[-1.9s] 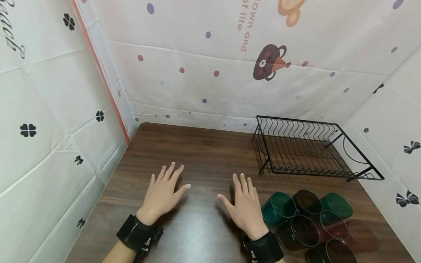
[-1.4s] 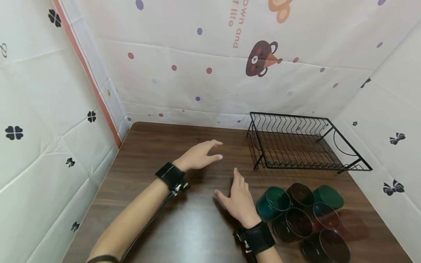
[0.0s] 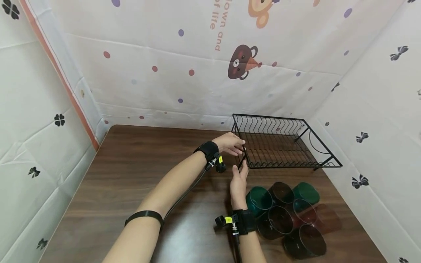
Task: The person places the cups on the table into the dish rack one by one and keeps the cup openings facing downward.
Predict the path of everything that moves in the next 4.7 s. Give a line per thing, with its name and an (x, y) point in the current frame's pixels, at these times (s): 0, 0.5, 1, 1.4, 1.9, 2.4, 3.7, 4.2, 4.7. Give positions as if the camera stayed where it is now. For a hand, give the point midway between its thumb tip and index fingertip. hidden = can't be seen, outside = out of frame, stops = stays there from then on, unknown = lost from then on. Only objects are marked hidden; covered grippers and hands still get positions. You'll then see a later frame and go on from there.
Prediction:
black wire dish rack: (276, 144) (269, 146) (256, 146) (243, 147) (224, 148) (213, 147) (200, 148) stops
left hand: (246, 144) (235, 146) (219, 146) (201, 145) (176, 146) (163, 144) (144, 144) (138, 152) (149, 165)
right hand: (242, 163) (232, 168) (221, 173) (205, 174) (177, 177) (167, 179) (174, 183) (209, 226) (255, 210)

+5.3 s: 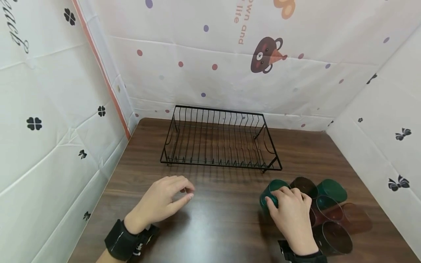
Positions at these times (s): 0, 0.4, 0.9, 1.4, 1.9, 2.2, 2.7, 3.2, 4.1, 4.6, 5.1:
teal translucent cup: (273, 193) (270, 191) (261, 190) (236, 190) (217, 190) (213, 190) (210, 191) (210, 191) (211, 189) (212, 185) (212, 184)
left hand: (194, 196) (196, 200) (204, 206) (207, 201) (204, 196) (205, 195) (206, 196) (209, 199) (210, 193) (214, 190) (214, 190)
right hand: (271, 199) (270, 197) (260, 198) (233, 200) (212, 204) (208, 204) (203, 205) (201, 204) (209, 186) (211, 181) (211, 180)

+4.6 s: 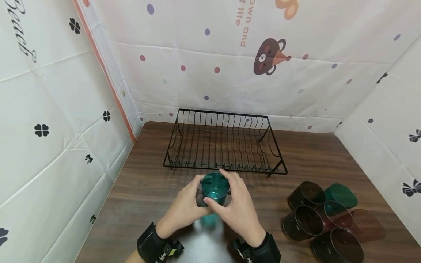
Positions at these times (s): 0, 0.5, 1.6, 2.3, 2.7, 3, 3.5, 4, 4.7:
teal translucent cup: (214, 189) (214, 189) (213, 188) (214, 187) (214, 186) (213, 186) (212, 185) (211, 185) (207, 184)
left hand: (216, 195) (217, 195) (215, 195) (213, 193) (212, 191) (210, 190) (209, 188) (207, 188) (201, 184)
right hand: (213, 185) (213, 185) (214, 186) (216, 184) (217, 184) (219, 184) (221, 183) stops

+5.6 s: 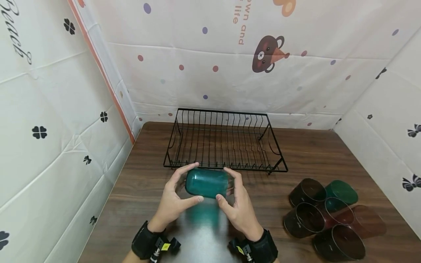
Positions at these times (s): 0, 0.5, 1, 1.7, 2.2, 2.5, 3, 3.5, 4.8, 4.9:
left hand: (198, 183) (197, 181) (196, 182) (196, 181) (197, 181) (198, 181) (200, 180) (202, 180) (208, 182) (208, 182)
right hand: (223, 183) (222, 184) (219, 189) (218, 190) (216, 191) (216, 191) (215, 192) (214, 193) stops

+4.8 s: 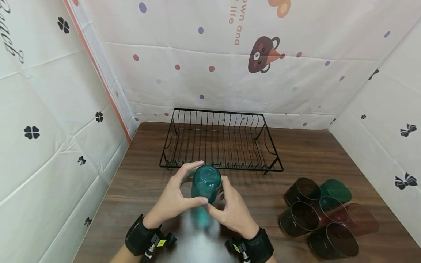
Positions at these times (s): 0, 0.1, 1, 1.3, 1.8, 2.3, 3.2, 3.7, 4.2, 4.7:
teal translucent cup: (207, 184) (206, 184) (207, 183) (207, 177) (198, 154) (190, 141) (184, 129) (185, 126) stops
left hand: (204, 183) (204, 182) (207, 180) (206, 174) (196, 151) (187, 136) (186, 124) (186, 120) stops
right hand: (208, 193) (208, 192) (229, 195) (252, 202) (294, 211) (294, 217) stops

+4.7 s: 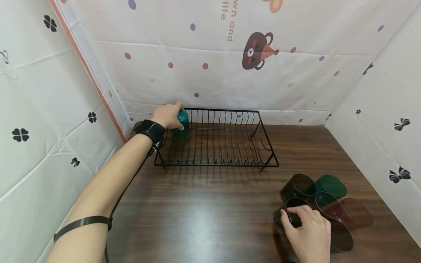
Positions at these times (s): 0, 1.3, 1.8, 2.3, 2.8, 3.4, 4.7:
dark smoky translucent cup: (291, 213) (283, 211) (267, 204) (248, 199) (236, 198) (222, 196) (210, 196)
left hand: (183, 118) (180, 112) (191, 124) (209, 165) (228, 214) (216, 201) (214, 199)
right hand: (288, 215) (280, 213) (264, 208) (245, 205) (232, 207) (217, 207) (204, 208)

